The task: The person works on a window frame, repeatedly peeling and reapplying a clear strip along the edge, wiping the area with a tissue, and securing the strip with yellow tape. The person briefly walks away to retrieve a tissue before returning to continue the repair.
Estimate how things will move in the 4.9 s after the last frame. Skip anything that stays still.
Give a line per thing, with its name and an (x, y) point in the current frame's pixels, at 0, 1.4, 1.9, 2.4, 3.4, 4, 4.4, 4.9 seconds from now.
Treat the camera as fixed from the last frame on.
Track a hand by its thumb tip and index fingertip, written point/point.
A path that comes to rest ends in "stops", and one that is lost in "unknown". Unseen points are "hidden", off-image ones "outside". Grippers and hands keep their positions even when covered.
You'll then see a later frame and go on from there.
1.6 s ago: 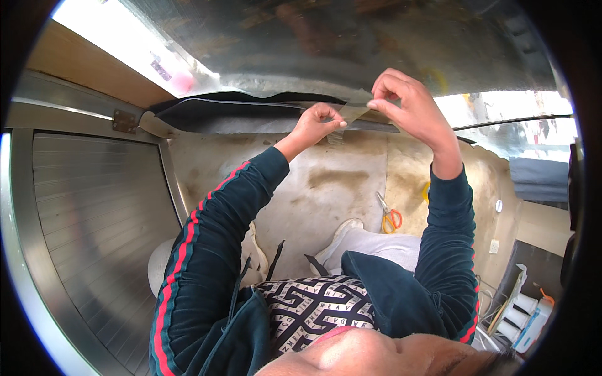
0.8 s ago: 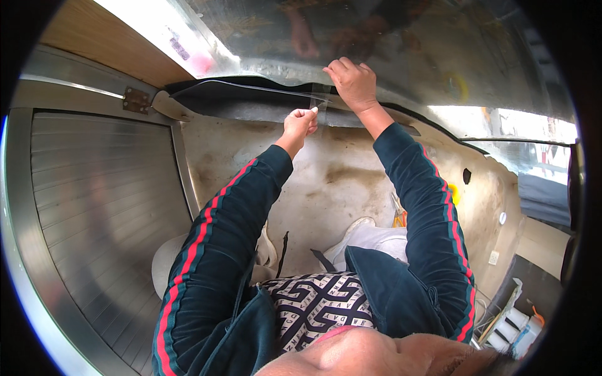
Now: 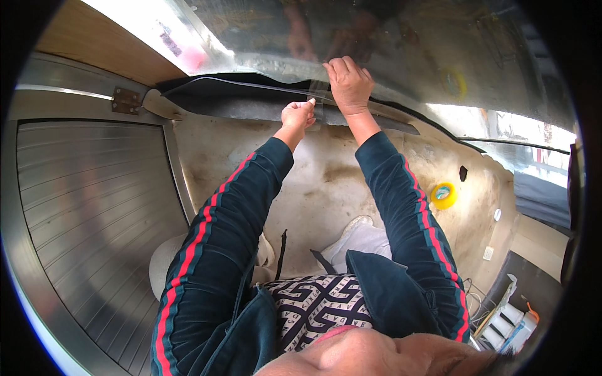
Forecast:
long grey flexible sheet: (277, 102) (277, 102) (273, 103) (274, 101) (274, 101) (274, 100) (279, 99) (283, 88)
left hand: (315, 100)/(308, 106) (313, 102)/(307, 107) (312, 99)/(306, 97) (316, 98)/(307, 86) stops
right hand: (327, 67)/(336, 69) (324, 66)/(312, 66) (324, 67)/(312, 65) (324, 68)/(313, 66) (323, 73)/(313, 72) (338, 119)/(332, 126) (324, 117)/(316, 114) (327, 91)/(324, 91)

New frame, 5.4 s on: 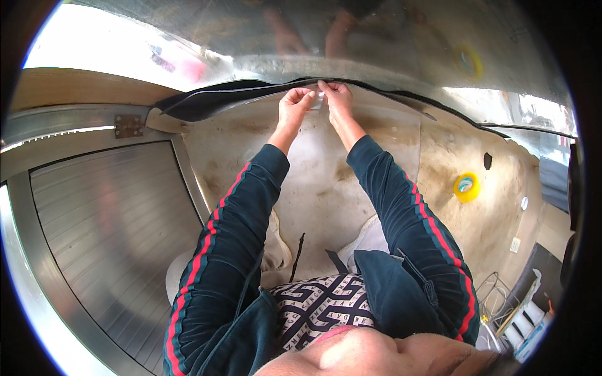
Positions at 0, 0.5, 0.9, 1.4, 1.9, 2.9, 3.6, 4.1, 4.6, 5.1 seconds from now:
clear adhesive tape strip: (316, 94) (315, 88) (316, 87) (315, 86) (315, 85) stops
right hand: (320, 81)/(325, 85) (320, 81)/(325, 85) (322, 79)/(325, 85) (323, 79)/(325, 85) (326, 83)/(325, 85) (325, 77)/(319, 71) (317, 73)/(310, 74) (317, 64)/(312, 65) (321, 61)/(313, 60) (325, 80)/(318, 77)

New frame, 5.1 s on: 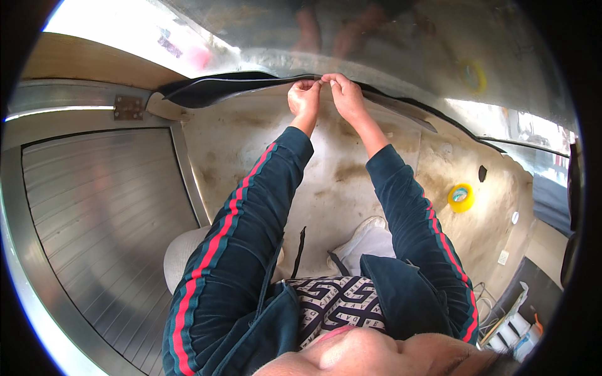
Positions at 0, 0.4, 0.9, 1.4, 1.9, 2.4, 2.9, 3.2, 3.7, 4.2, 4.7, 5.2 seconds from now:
right hand: (334, 80)/(327, 76) (335, 83)/(328, 78) (331, 80)/(320, 74) (333, 83)/(321, 76) (330, 96)/(320, 87) (330, 98)/(321, 88) (325, 105)/(314, 95) (323, 106)/(312, 96) (329, 103)/(323, 99) (324, 99)/(321, 97) (322, 78)/(319, 85) (323, 76)/(321, 87)

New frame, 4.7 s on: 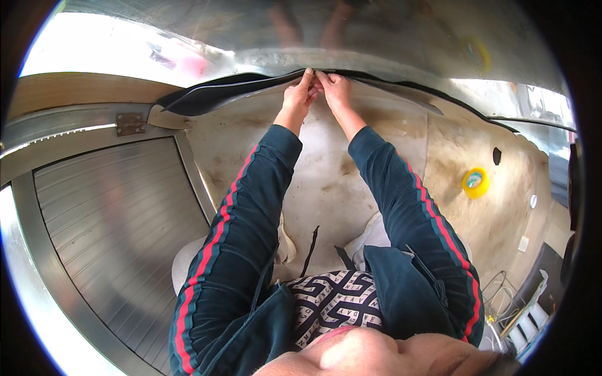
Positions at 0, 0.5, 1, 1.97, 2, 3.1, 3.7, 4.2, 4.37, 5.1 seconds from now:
left hand: (308, 69)/(314, 79) (309, 70)/(316, 81) (307, 66)/(318, 79) (297, 73)/(314, 76) stops
right hand: (317, 71)/(316, 78) (317, 68)/(317, 80) (317, 68)/(319, 80) (326, 60)/(318, 60) (325, 63)/(317, 63) (316, 73)/(311, 73) (319, 69)/(316, 67) (316, 63)/(308, 62) (312, 61)/(305, 60) (328, 58)/(318, 55)

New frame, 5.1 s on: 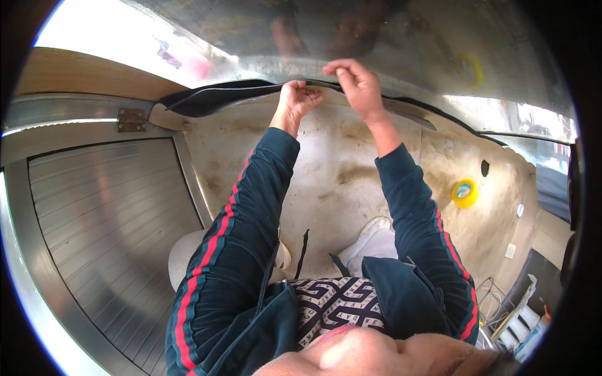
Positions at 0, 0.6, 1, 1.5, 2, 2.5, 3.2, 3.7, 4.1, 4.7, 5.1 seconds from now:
long grey flexible sheet: (284, 87) (284, 88) (284, 88) (284, 88) (283, 88) (286, 90) (302, 79) (295, 83) (303, 85) stops
crumpled white tissue: hidden hidden hidden hidden hidden hidden hidden hidden hidden (409, 110) (346, 77)
left hand: (304, 81)/(317, 86) (303, 80)/(315, 81) (304, 82)/(319, 82) (303, 82)/(317, 84) (303, 81)/(317, 80) (302, 83)/(316, 88) (290, 78)/(303, 88) (292, 80)/(303, 90) (307, 86)/(313, 88) (324, 73)/(324, 94) (318, 73)/(315, 90)
right hand: (338, 71)/(329, 67) (320, 82)/(313, 84) (327, 72)/(319, 74) (340, 61)/(326, 62) (325, 73)/(314, 75) (326, 93)/(320, 90) (457, 207)/(455, 206) (461, 275)/(461, 266) (401, 321)/(398, 309) (422, 113)/(425, 109) (350, 81)/(353, 77)

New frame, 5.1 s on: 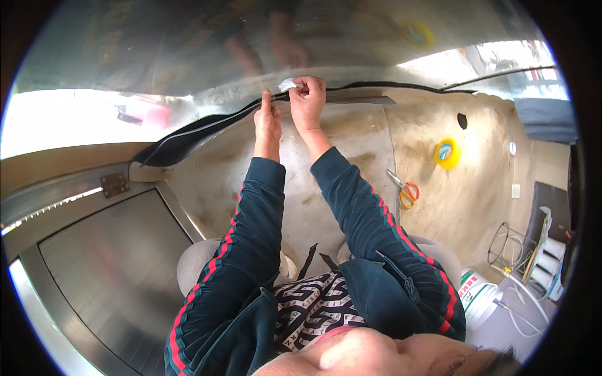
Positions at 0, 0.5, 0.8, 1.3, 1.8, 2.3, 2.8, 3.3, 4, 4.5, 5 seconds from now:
long grey flexible sheet: (259, 106) (254, 106) (255, 106) (251, 104) (251, 106) (251, 110) (251, 113) (247, 114) (243, 119) stops
crumpled white tissue: (290, 85) (323, 78) (398, 77) (445, 86) (372, 67) (305, 84) (287, 92) (283, 94) (282, 95) (259, 95) (265, 102)
left hand: (264, 89)/(268, 105) (253, 94)/(266, 102) (249, 95)/(263, 103) (242, 97)/(258, 101) (250, 95)/(261, 102) (262, 91)/(267, 99) (264, 92)/(270, 100) (252, 93)/(268, 101) (252, 112)/(264, 105) stops
right hand: (295, 87)/(296, 82) (330, 79)/(337, 72) (403, 80)/(405, 73) (443, 80)/(447, 82) (372, 69)/(378, 69) (302, 86)/(310, 81) (289, 92)/(289, 89) (287, 93)/(287, 92) (287, 95)/(287, 92) (271, 92)/(272, 91) (275, 102)/(279, 99)

